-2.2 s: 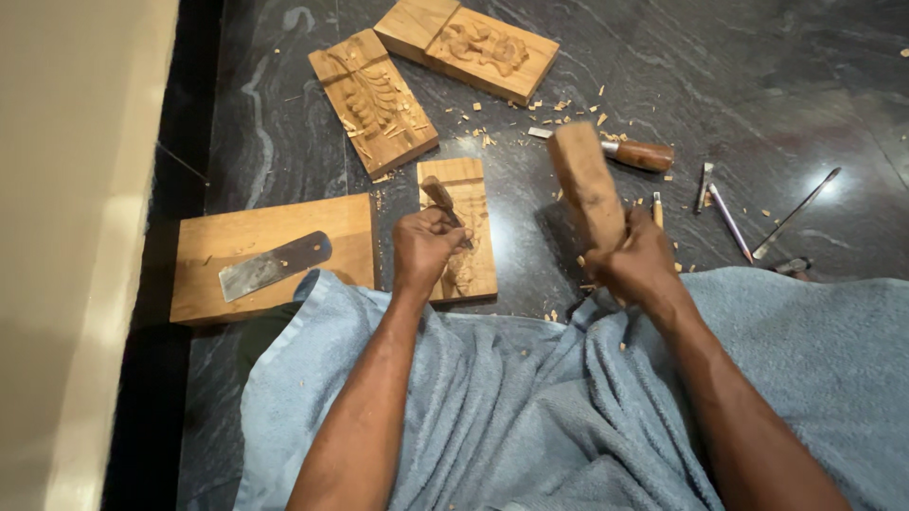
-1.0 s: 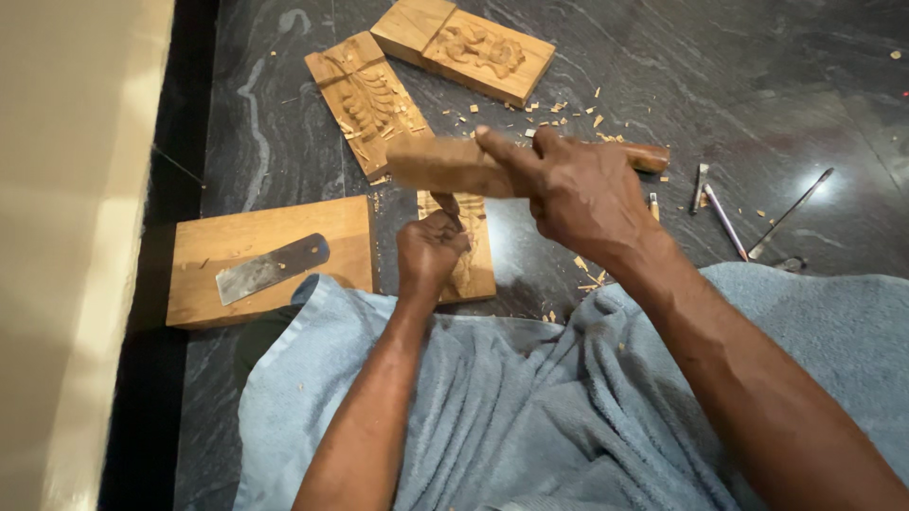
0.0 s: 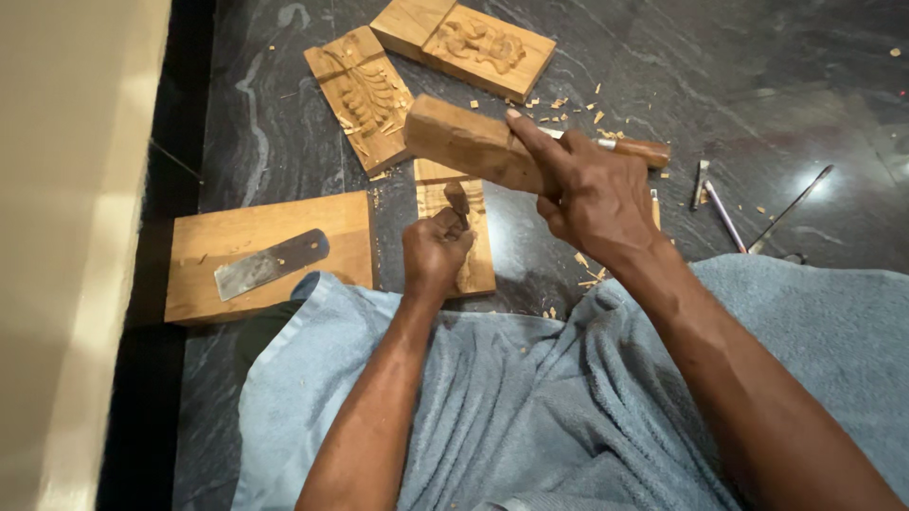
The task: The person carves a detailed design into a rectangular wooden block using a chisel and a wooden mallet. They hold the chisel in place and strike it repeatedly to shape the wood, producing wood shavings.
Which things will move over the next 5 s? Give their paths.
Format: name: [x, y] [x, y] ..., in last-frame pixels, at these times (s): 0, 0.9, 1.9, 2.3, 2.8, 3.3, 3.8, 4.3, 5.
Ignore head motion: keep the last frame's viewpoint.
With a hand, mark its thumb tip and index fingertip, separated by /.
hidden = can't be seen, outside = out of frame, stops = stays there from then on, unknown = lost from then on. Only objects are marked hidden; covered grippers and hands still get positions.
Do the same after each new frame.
wooden block mallet: [486, 148] [541, 159] [546, 162] [540, 157] [485, 165] [489, 153] [555, 137] [533, 145] [472, 177]
small dark-handled carving chisel: [460, 209] [432, 214] [442, 212] [447, 214] [455, 213] [460, 215] [429, 210] [438, 211] [448, 223]
left hand: [473, 233]/[464, 229] [454, 228]/[452, 226] [465, 230]/[463, 233] [467, 231]/[465, 231] [471, 232]/[464, 233] [469, 232]/[465, 229] [456, 223]/[454, 225] [463, 228]/[459, 228] [466, 235]/[460, 227]
right hand: [543, 183]/[510, 127] [573, 222]/[583, 139] [579, 227]/[591, 143] [575, 222]/[584, 139] [545, 210]/[523, 140] [544, 207]/[527, 138] [588, 203]/[608, 117] [575, 212]/[585, 127] [532, 211]/[511, 156]

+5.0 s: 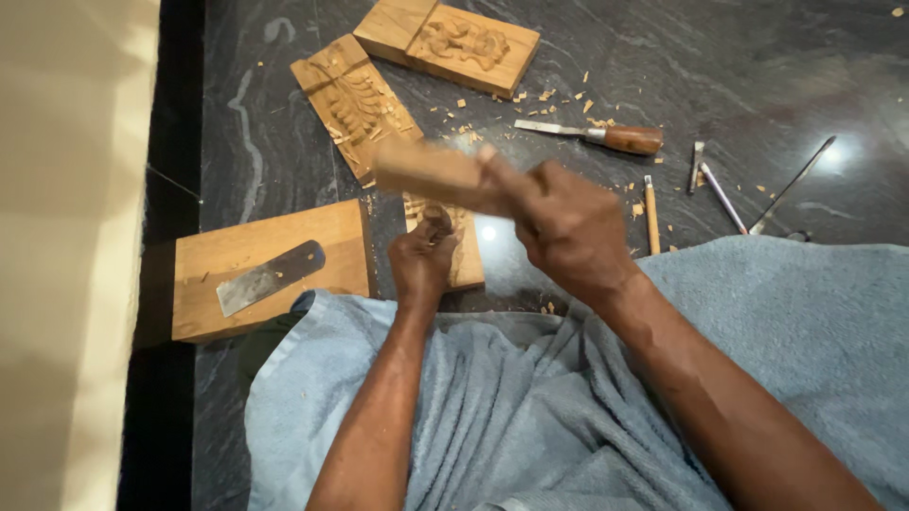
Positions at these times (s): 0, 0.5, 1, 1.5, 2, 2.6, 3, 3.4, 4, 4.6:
wooden block mallet: [452, 177] [531, 133] [516, 141] [478, 173] [478, 168] [519, 146] [509, 145] [464, 195] [524, 144] [522, 138]
small dark-handled carving chisel: [439, 223] [404, 218] [430, 220] [446, 221] [447, 219] [409, 216] [429, 219] [444, 229] [404, 218] [437, 215]
left hand: [458, 235]/[451, 226] [432, 220]/[426, 222] [455, 227]/[455, 224] [460, 231]/[461, 222] [460, 232]/[456, 221] [435, 222]/[437, 217] [453, 234]/[452, 229] [461, 235]/[454, 227] [431, 220]/[431, 215] [458, 229]/[457, 223]
right hand: [517, 206]/[488, 154] [559, 203]/[575, 114] [559, 209]/[563, 124] [535, 215]/[515, 151] [531, 218]/[512, 155] [552, 212]/[562, 124] [551, 212]/[553, 124] [526, 216]/[490, 174] [547, 221]/[567, 127] [551, 211]/[566, 119]

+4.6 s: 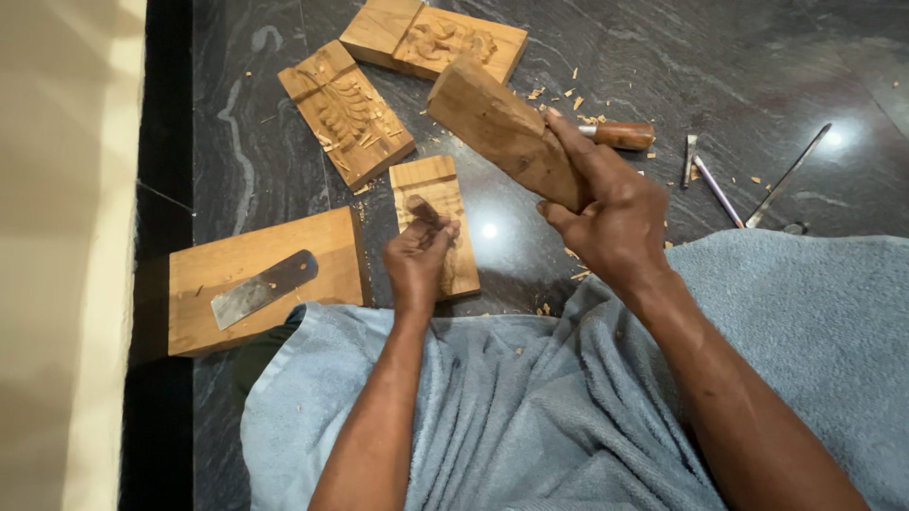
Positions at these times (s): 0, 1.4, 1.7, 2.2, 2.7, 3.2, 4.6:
wooden block mallet: [508, 135] [505, 143] [502, 145] [467, 180] [531, 131] [520, 132] [480, 157]
small dark-handled carving chisel: [429, 216] [411, 212] [428, 211] [446, 214] [398, 207] [422, 208] [429, 213]
left hand: [451, 228]/[450, 222] [436, 221]/[434, 213] [450, 224]/[448, 221] [459, 226]/[457, 223] [426, 216]/[417, 199] [442, 222]/[440, 213] [452, 221]/[448, 214]
right hand: [543, 209]/[553, 114] [547, 214]/[550, 123] [546, 216]/[548, 125] [522, 217]/[502, 161] [561, 200]/[575, 109] [558, 203]/[566, 110] [511, 228]/[515, 144]

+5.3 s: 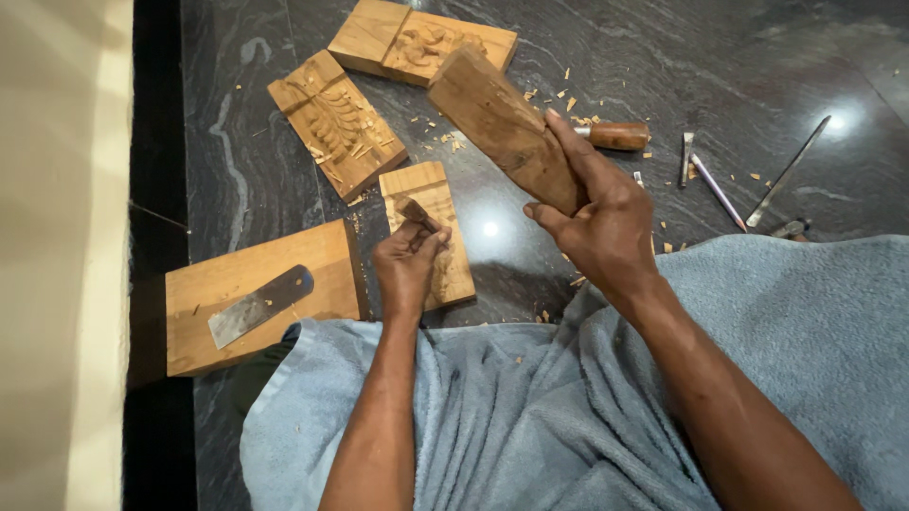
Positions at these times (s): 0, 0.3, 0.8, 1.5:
wooden block mallet: [507, 131] [458, 168] [450, 170] [477, 148]
right hand: [522, 212]/[549, 110] [510, 212]/[497, 149] [509, 220]/[486, 158] [513, 220]/[521, 125]

